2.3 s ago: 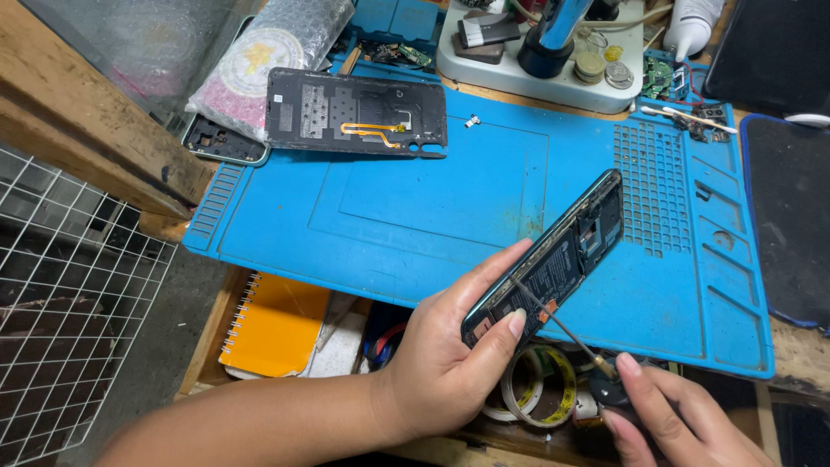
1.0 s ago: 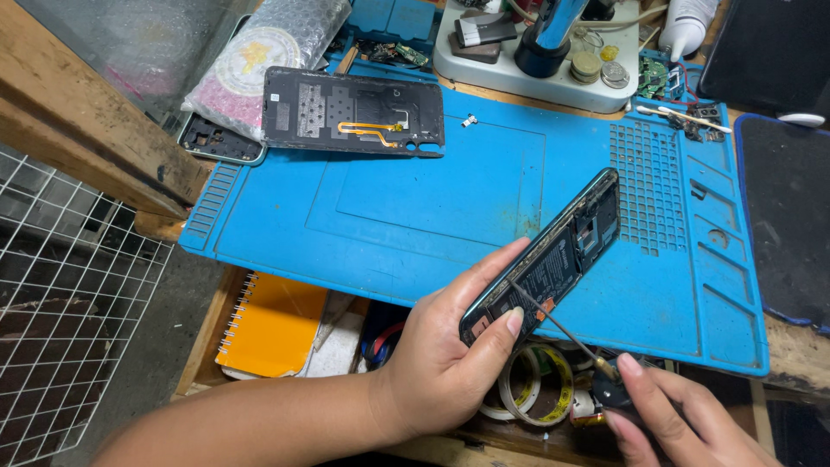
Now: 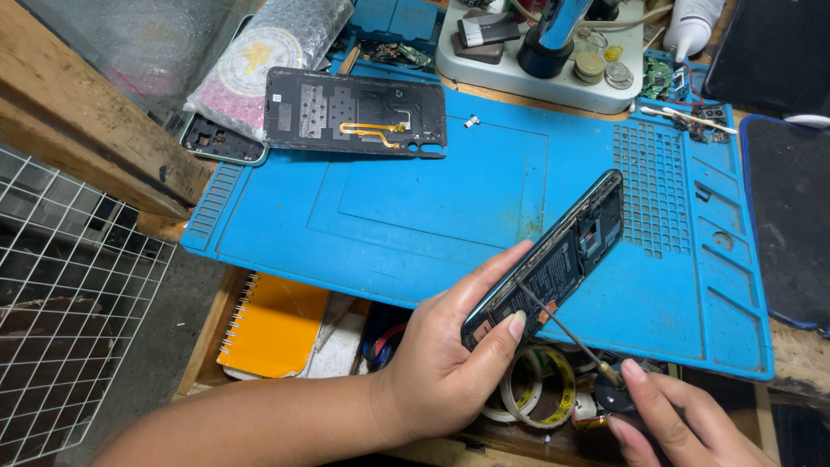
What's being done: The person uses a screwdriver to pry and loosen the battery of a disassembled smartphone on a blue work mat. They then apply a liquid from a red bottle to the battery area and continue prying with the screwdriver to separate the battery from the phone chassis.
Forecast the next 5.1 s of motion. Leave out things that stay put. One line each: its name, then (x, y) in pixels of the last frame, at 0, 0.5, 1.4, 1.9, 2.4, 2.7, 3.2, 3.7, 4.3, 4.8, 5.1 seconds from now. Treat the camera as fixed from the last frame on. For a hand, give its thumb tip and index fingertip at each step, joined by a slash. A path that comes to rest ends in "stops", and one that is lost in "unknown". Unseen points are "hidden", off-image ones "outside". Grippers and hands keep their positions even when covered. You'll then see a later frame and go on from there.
black-handled electric screwdriver: (612, 377) (602, 377) (613, 368) (614, 366) (613, 375) (629, 374) (616, 384) (628, 374) stops
right hand: (617, 416)/(628, 366) (609, 420)/(620, 366) (619, 416)/(631, 364) (618, 412)/(633, 362) (620, 417)/(632, 367) (636, 422)/(645, 371) (628, 431)/(635, 383) (640, 428)/(647, 372) stops

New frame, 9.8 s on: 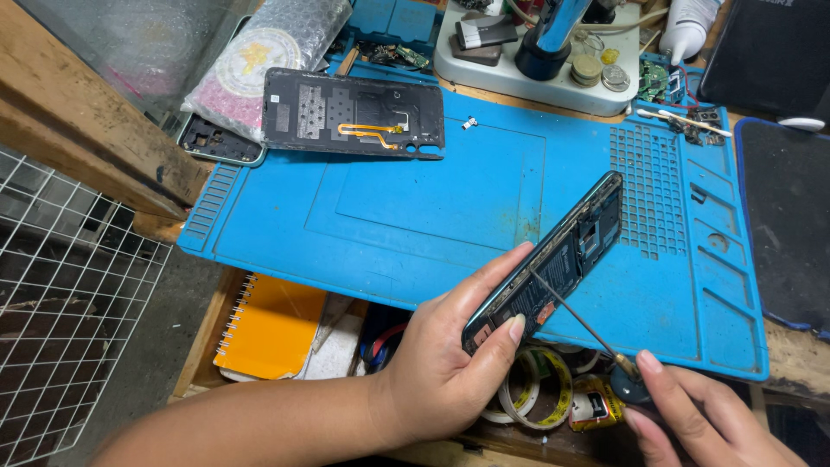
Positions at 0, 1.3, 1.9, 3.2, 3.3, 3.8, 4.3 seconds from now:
black-handled electric screwdriver: (625, 366) (634, 355) (636, 353) (601, 382) (599, 380) (606, 370) (609, 368)
right hand: (635, 416)/(645, 363) (642, 410)/(652, 351) (647, 404)/(655, 349) (614, 429)/(619, 380) (608, 430)/(617, 379) (615, 416)/(626, 366) (617, 412)/(626, 361)

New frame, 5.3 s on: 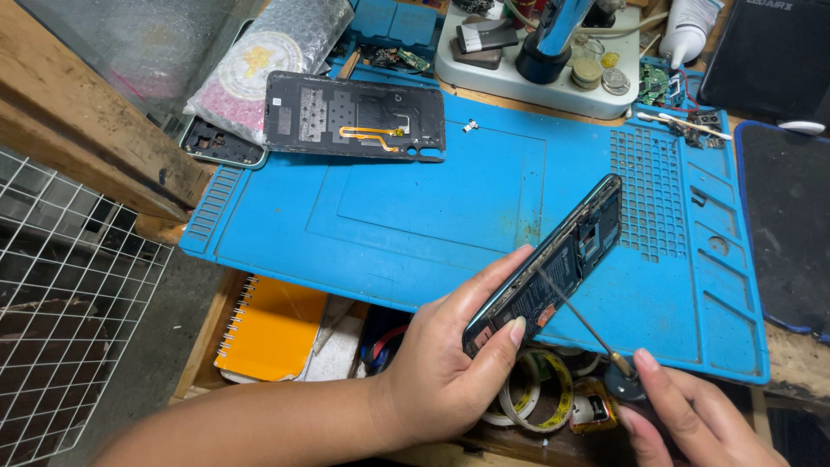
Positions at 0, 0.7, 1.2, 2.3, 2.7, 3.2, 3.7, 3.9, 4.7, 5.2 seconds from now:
opened black smartphone: (550, 270) (548, 269) (551, 270) (551, 269) (552, 270) (580, 265) (587, 258) (589, 260) (582, 252) (584, 254)
black-handled electric screwdriver: (621, 365) (625, 360) (628, 355) (605, 368) (620, 384) (745, 348) (680, 360) (597, 371) (539, 334) (532, 338)
left hand: (518, 331)/(528, 250) (518, 333)/(526, 252) (516, 336)/(524, 255) (518, 327)/(526, 250) (520, 330)/(527, 249) (531, 303)/(551, 247) (528, 259)/(558, 219) (546, 260)/(568, 237) (524, 208)/(547, 208) (525, 213)/(548, 214)
right hand: (628, 410)/(639, 361) (628, 403)/(641, 352) (631, 401)/(652, 350) (611, 412)/(623, 365) (629, 431)/(636, 376) (736, 390)/(812, 326) (698, 410)/(707, 343) (624, 424)/(595, 360) (561, 377)/(539, 323) (551, 385)/(532, 332)

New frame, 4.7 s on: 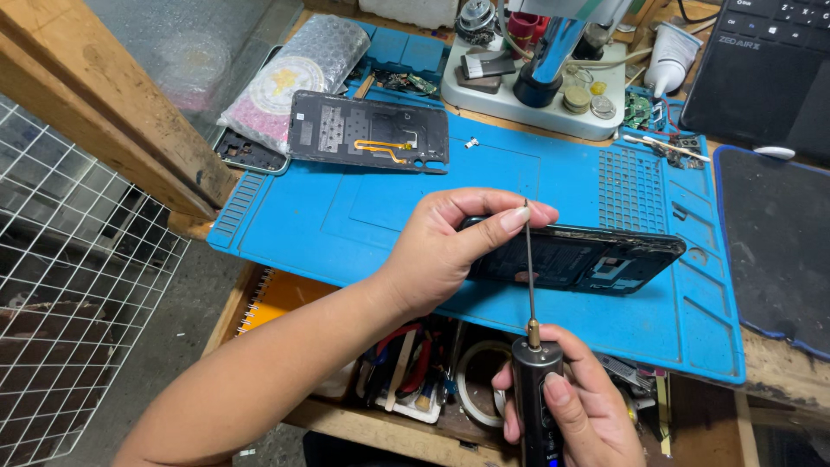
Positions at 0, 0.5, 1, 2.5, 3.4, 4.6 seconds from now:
black-handled electric screwdriver: (534, 340) (528, 344) (527, 347) (696, 299) (684, 307) (614, 378)
left hand: (520, 217)/(541, 218) (520, 221)/(542, 223) (521, 220)/(543, 225) (525, 244)/(563, 201) (545, 263)/(558, 220) (532, 290)/(536, 237)
right hand: (555, 381)/(535, 330) (545, 388)/(528, 338) (540, 389)/(527, 343) (716, 353)/(714, 287) (697, 347)/(700, 289) (624, 424)/(626, 375)

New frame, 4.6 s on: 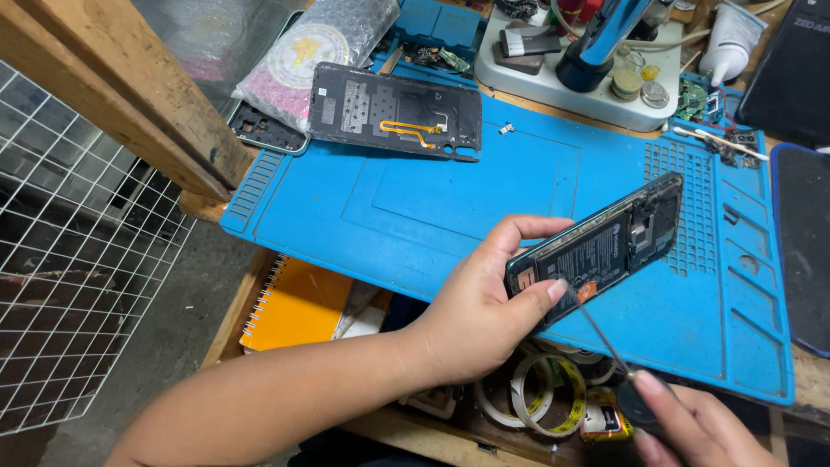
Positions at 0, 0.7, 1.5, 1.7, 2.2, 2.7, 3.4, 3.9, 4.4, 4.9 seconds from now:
black-handled electric screwdriver: (632, 380) (616, 371) stops
right hand: (638, 427)/(646, 379) (631, 425)/(618, 375) (627, 433)/(618, 383) (627, 431)/(617, 382) (628, 429)/(627, 378) (630, 434)/(621, 384) stops

